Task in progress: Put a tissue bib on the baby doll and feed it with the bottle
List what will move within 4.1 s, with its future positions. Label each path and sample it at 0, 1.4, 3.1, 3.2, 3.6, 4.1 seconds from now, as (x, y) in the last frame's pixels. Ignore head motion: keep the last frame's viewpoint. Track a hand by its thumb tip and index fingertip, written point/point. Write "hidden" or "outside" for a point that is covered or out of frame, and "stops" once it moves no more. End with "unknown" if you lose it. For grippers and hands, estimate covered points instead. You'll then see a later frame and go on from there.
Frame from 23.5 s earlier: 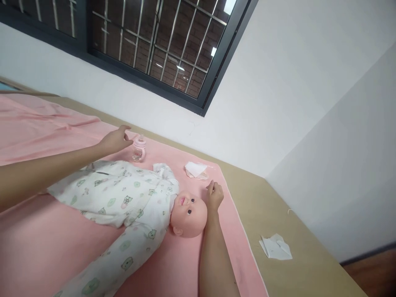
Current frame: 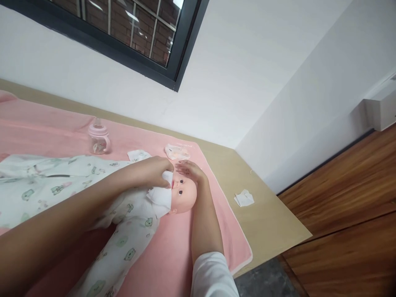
white tissue: (162, 191) (160, 186) (165, 192) (165, 191) (163, 187) (165, 183)
left hand: (165, 183)/(160, 175) (165, 178)/(162, 177) (168, 181)/(169, 181) unknown

